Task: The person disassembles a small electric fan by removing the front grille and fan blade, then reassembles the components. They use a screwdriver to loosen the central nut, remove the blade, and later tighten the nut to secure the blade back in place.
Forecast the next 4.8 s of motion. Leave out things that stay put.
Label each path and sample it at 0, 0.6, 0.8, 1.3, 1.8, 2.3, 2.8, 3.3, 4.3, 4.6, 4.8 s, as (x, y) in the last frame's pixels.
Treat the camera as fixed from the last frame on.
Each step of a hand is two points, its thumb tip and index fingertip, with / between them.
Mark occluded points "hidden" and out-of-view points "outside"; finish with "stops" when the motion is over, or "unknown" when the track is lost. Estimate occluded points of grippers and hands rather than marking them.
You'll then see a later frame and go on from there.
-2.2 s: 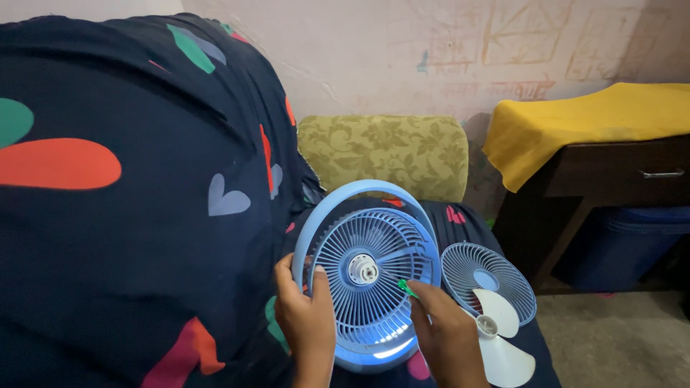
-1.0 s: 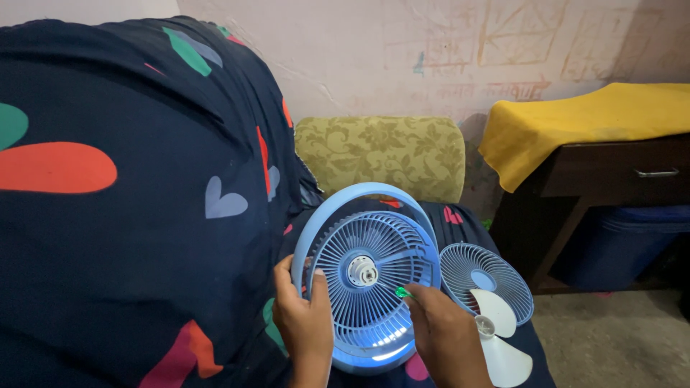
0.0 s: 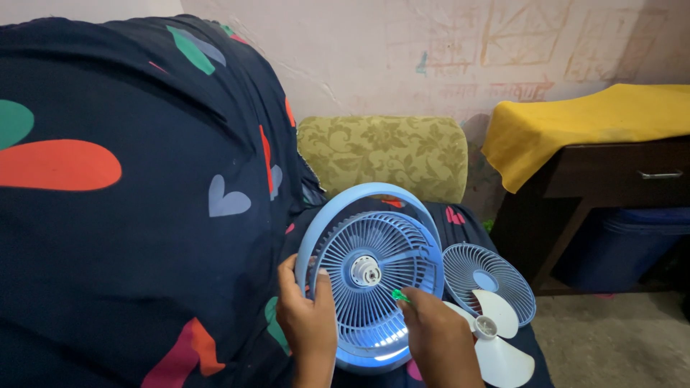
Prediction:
green-handled screwdriver: (397, 294) (402, 294) (402, 293) (402, 294) (393, 297) (392, 300) (388, 301) (402, 296) (378, 292) (400, 278) (404, 278)
right hand: (402, 306)/(406, 292) (411, 300)/(415, 292) (411, 299)/(415, 289) (410, 301)/(415, 292) (395, 306)/(399, 293) (392, 306)/(400, 297) (398, 305)/(395, 298) (418, 288)/(413, 298) (382, 310)/(385, 288) (405, 293)/(407, 273) (408, 292)/(410, 277)

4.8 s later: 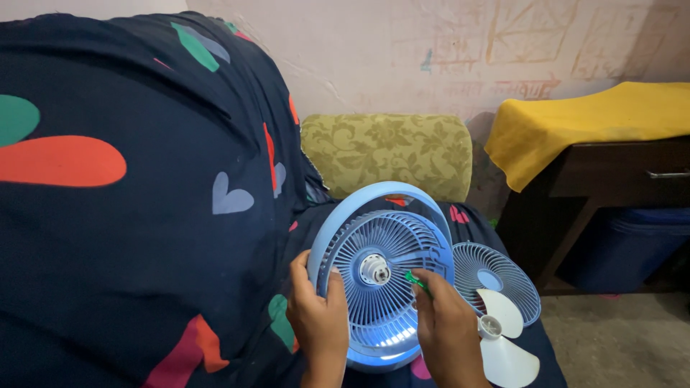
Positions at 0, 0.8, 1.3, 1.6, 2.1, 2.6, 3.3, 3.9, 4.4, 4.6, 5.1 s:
blue electric fan body: (375, 272) (379, 273) (379, 276) (375, 276) (379, 262) (393, 268) (409, 279) (405, 271) (345, 271) (330, 290) (335, 298)
green-handled screwdriver: (410, 277) (397, 273) (395, 277) (392, 296) (421, 335) (462, 377) hidden hidden hidden hidden hidden
white three-blade fan propeller: (489, 327) (489, 327) (489, 327) (489, 327) (489, 327) (489, 327) (489, 327) (489, 327) (508, 314) (514, 300) (487, 302)
left hand: (332, 270)/(316, 256) (333, 270)/(317, 256) (334, 272)/(315, 256) (327, 277)/(308, 258) (340, 277)/(316, 260) (358, 279)/(336, 270) (385, 288)/(355, 273) (375, 277)/(343, 261) (308, 291)/(261, 276) (297, 301)/(247, 302) (438, 320)/(415, 285)
right hand: (414, 291)/(416, 276) (402, 286)/(400, 269) (404, 296)/(398, 276) (393, 308)/(386, 289) (428, 345)/(417, 333) (475, 375)/(470, 368) (418, 376)/(402, 353) (511, 317)/(527, 316) (491, 324)/(499, 303) (494, 309)/(506, 288) (468, 313)/(482, 281)

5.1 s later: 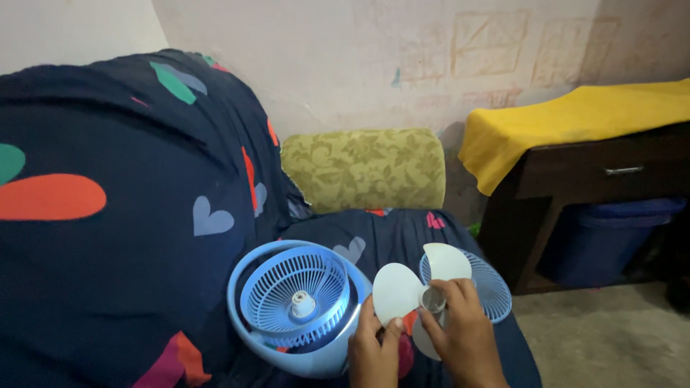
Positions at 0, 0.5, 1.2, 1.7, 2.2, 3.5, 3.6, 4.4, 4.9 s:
white three-blade fan propeller: (433, 300) (420, 308) stops
left hand: (397, 320)/(378, 289) (389, 315)/(390, 321) (397, 319)/(397, 316) (394, 319)/(397, 316) (392, 317)/(405, 315) stops
right hand: (421, 311)/(433, 281) (410, 320)/(422, 295) (413, 318)/(423, 295) (415, 319)/(425, 295) (420, 315)/(430, 289) stops

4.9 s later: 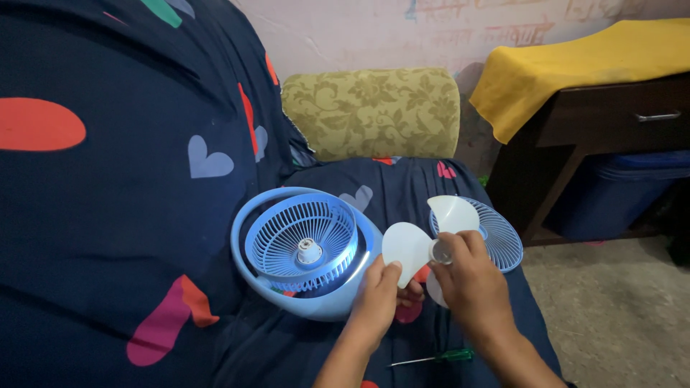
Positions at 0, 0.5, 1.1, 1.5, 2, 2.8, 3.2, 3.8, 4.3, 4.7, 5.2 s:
white three-blade fan propeller: (441, 252) (431, 257) (435, 254) (446, 251) (432, 257) (453, 243) (462, 245) (395, 264) (421, 287) stops
left hand: (395, 262)/(413, 263) (393, 260)/(405, 262) (402, 268)/(409, 266) (404, 268)/(419, 265) (394, 257)/(405, 266) (431, 278)/(378, 219) (396, 255)/(356, 230) (389, 251)/(397, 252) (422, 269)/(431, 269) (423, 274)/(431, 275) (423, 277)/(428, 277)
right hand: (431, 264)/(441, 237) (424, 269)/(432, 245) (429, 269)/(435, 241) (440, 263)/(447, 236) (425, 272)/(433, 243) (443, 257)/(451, 229) (447, 255)/(462, 229) (420, 265)/(426, 243) (462, 239)/(458, 246) (440, 258)/(453, 244) (433, 266)/(446, 241)

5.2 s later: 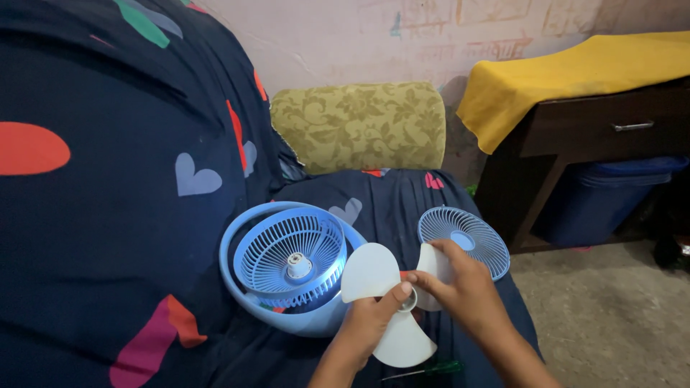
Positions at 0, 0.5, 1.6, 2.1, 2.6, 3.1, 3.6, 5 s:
white three-blade fan propeller: (405, 297) (396, 294) (401, 292) (396, 289) (400, 292) (397, 290) (398, 291) (386, 277)
left hand: (407, 284)/(413, 284) (400, 278)/(405, 279) (401, 278)/(401, 273) (399, 274)/(397, 270) (403, 278)/(400, 278) (400, 275)/(398, 273) (399, 277)/(395, 272) (384, 265)/(383, 261)
right hand: (416, 273)/(429, 248) (412, 262)/(426, 241) (406, 269)/(431, 246) (407, 265)/(428, 241) (437, 245)/(434, 253) (431, 249)/(432, 248) (403, 271)/(428, 249) (418, 260)/(421, 245)

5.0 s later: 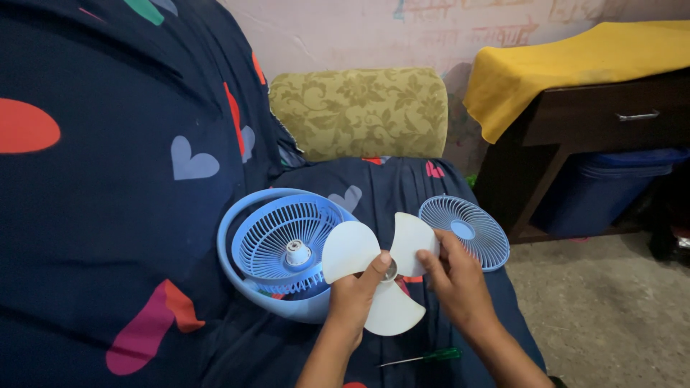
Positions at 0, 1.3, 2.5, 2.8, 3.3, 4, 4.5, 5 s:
white three-blade fan propeller: (387, 268) (377, 262) (385, 250) (419, 209) (411, 244) (409, 267) stops
left hand: (385, 256)/(384, 252) (377, 252)/(381, 254) (378, 248)/(386, 238) (389, 257)/(387, 236) (374, 250)/(386, 249) (400, 274)/(405, 268) (397, 272)/(403, 265) (396, 269)/(404, 260)
right hand: (420, 252)/(423, 237) (455, 252)/(442, 210) (410, 271)/(409, 273) (449, 241)/(442, 238) (455, 252)/(467, 213) (429, 255)/(442, 224) (437, 249)/(445, 224) (453, 239)/(448, 227)

